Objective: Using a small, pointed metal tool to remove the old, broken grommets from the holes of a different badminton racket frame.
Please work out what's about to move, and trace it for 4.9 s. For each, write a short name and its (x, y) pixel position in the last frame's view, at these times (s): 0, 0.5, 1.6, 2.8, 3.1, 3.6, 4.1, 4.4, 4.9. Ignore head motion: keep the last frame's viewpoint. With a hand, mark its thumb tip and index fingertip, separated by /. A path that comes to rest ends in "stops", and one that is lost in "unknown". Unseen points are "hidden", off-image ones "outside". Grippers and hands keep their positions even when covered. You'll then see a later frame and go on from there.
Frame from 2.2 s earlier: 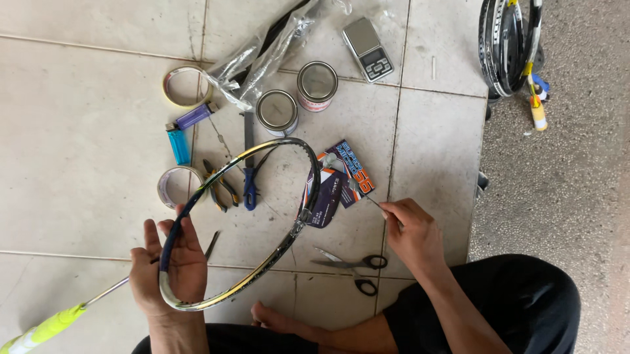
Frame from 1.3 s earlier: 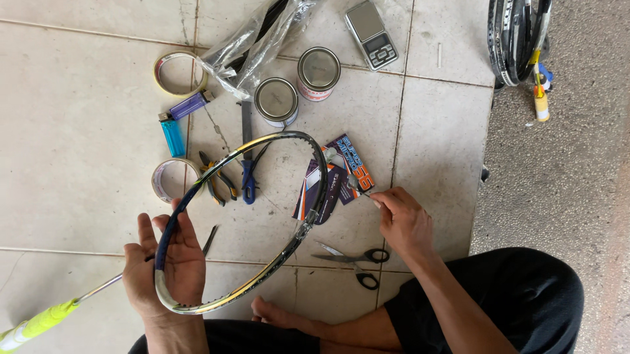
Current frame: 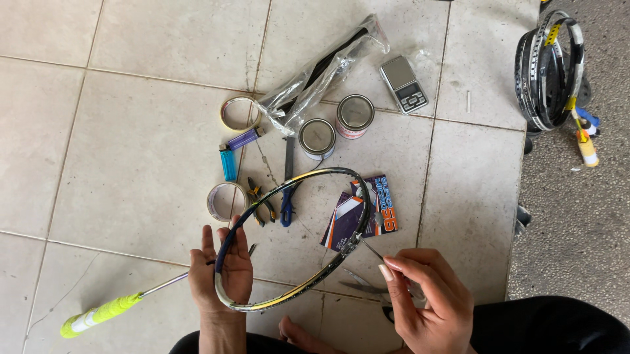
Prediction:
small pointed metal tool: (388, 264) (386, 265) (384, 266) (377, 279) (383, 273) (388, 277) (387, 280) (389, 281) (388, 275)
left hand: (194, 250)/(207, 228) (189, 253)/(206, 227) (190, 251)/(204, 229) (186, 258)/(206, 230) (186, 258)/(205, 229) (189, 254)/(205, 230) (184, 258)/(204, 229) (188, 255)/(205, 229) (194, 251)/(205, 230)
right hand: (387, 266)/(389, 263) (385, 266)/(390, 265) (388, 269)/(384, 264) (385, 280)/(376, 276) (390, 274)/(385, 270) (397, 279)/(389, 275) (398, 284)/(387, 278) (399, 284)/(387, 280) (396, 278)/(389, 273)

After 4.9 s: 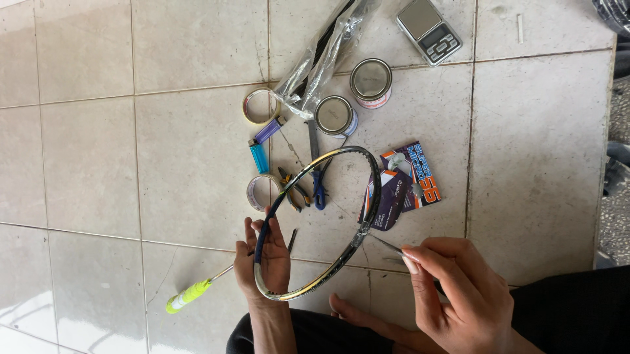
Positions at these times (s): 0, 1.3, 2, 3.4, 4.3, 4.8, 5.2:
small pointed metal tool: (407, 255) (401, 258) (408, 252) (456, 209) (454, 234) (454, 241) (459, 236)
left hand: (242, 240)/(248, 220) (240, 241)/(248, 219) (239, 242)/(248, 219) (228, 234)/(227, 218) (211, 239)/(215, 217) (210, 242)/(208, 215) (207, 243)/(205, 215)
right hand: (415, 257)/(407, 252) (409, 262)/(403, 257) (416, 252)/(410, 247) (464, 213)/(448, 206) (459, 243)/(454, 235) (462, 241)/(457, 238) (469, 236)/(463, 234)

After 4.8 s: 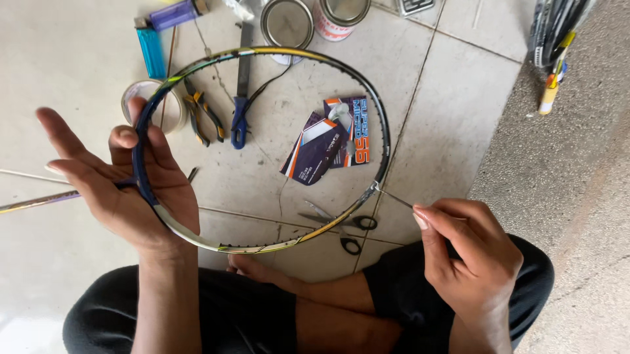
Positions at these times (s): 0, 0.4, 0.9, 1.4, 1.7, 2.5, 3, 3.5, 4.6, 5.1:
unstrung badminton racket with neon yellow grip: (140, 181) (136, 180) (134, 196) (138, 208) (137, 203) (132, 197) (134, 193) (131, 200) (144, 223) (149, 219)
small pointed metal tool: (415, 209) (416, 205) (408, 212) (400, 209) (398, 208) (404, 202) (403, 204) (413, 207) (399, 207) (394, 208)
left hand: (54, 165)/(46, 116) (46, 166)/(37, 115) (45, 185)/(34, 143) (37, 211)/(58, 167) (33, 203)/(13, 154) (36, 187)/(19, 136) (44, 180)/(31, 131) (38, 191)/(13, 138) (40, 236)/(4, 181) (28, 235)/outside
right hand: (423, 211)/(420, 208) (426, 207)/(423, 204) (419, 208)/(410, 211) (406, 211)/(401, 209) (405, 209)/(401, 207) (406, 203)/(413, 205) (400, 205)/(410, 208) (415, 208)/(419, 209) (407, 211)/(400, 208) (401, 212)/(393, 209)

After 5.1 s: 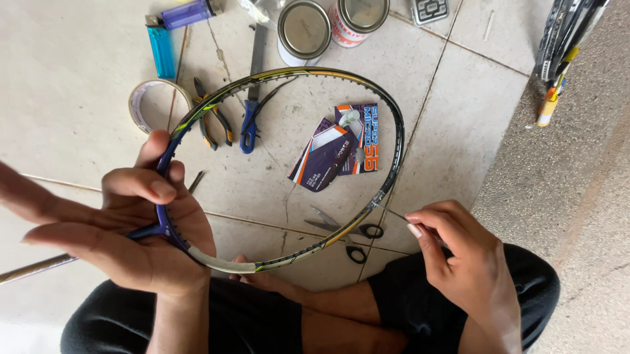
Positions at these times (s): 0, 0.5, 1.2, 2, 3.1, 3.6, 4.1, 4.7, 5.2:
unstrung badminton racket with neon yellow grip: (164, 228) (171, 202) (202, 181) (230, 179) (237, 175) (237, 174) (236, 182) (230, 175) (211, 177)
small pointed metal tool: (409, 220) (435, 221) (411, 239) (405, 189) (428, 208) (421, 204) (414, 185) (443, 209) (454, 198)
left hand: (46, 244)/outside (82, 188)/(100, 139) (167, 152)/(195, 137) (181, 124)/(222, 134) (189, 124)/(222, 132) (188, 126)/(221, 133) (188, 130)/(224, 135) (210, 129)/(213, 130) (201, 135)/(191, 121)
right hand: (417, 224)/(409, 221) (439, 235)/(437, 227) (409, 242)/(426, 245) (405, 199)/(411, 197) (428, 212)/(425, 203) (420, 209)/(418, 201) (416, 190)/(419, 184) (437, 218)/(443, 210) (453, 210)/(450, 203)

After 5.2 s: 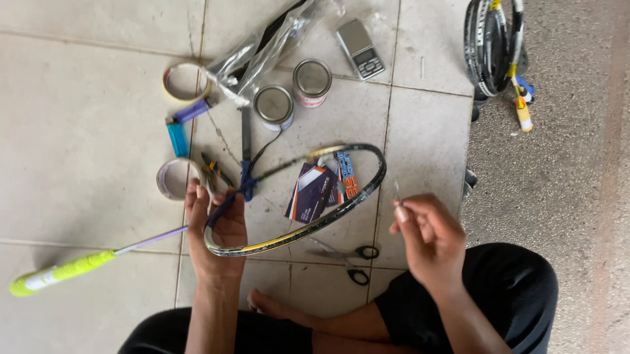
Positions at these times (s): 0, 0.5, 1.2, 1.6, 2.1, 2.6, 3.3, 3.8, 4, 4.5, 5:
unstrung badminton racket with neon yellow grip: (213, 220) (181, 203) (192, 180) (198, 162) (207, 165) (211, 170) (210, 152) (212, 158) stops
small pointed metal tool: (399, 204) (368, 192) (381, 193) (374, 190) (368, 186) (379, 190) (373, 192) stops
left hand: (203, 191)/(196, 183) (158, 185)/(152, 167) (158, 172)/(178, 161) (166, 150)/(185, 142) (171, 159)/(196, 158) (177, 166)/(209, 162) (196, 156)/(204, 156) (204, 175)/(215, 171) (217, 181)/(224, 177) (218, 216)/(247, 159) (352, 236)/(371, 198)
right hand: (401, 214)/(398, 209) (370, 194)/(368, 190) (377, 193)/(380, 184) (373, 188)/(373, 182) (367, 187)/(362, 183) (382, 168)/(379, 188) (391, 177)/(389, 151) (387, 171)/(384, 155) (385, 171)/(379, 156) (283, 292)/(270, 237) (370, 166)/(393, 125)

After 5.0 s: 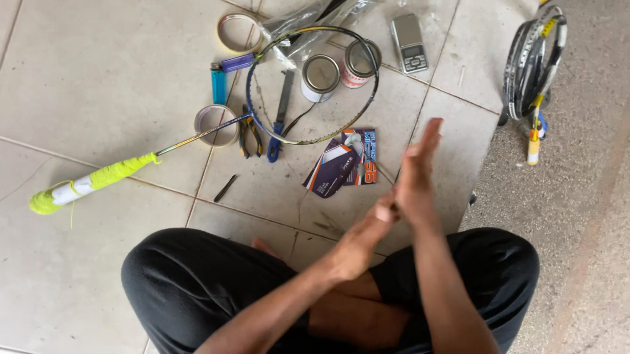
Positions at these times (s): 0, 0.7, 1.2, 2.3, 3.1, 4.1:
black-handled scissors: (342, 234) (350, 238) (348, 231) (427, 167) (450, 165) (467, 199)
short thin black strip: (224, 188) (235, 179) hidden (393, 202) (406, 208) (420, 167)
left hand: (389, 202)/(401, 180) (220, 167)/(216, 170) (224, 188)/(228, 178) (399, 205)/(387, 184) (409, 212)/(403, 184) (430, 168)/(440, 154)
right hand: (411, 148)/(435, 118) (364, 249)/(374, 231) (360, 246)/(368, 238) (399, 204)/(422, 182) (415, 195)/(434, 179) (488, 227)/(476, 221)

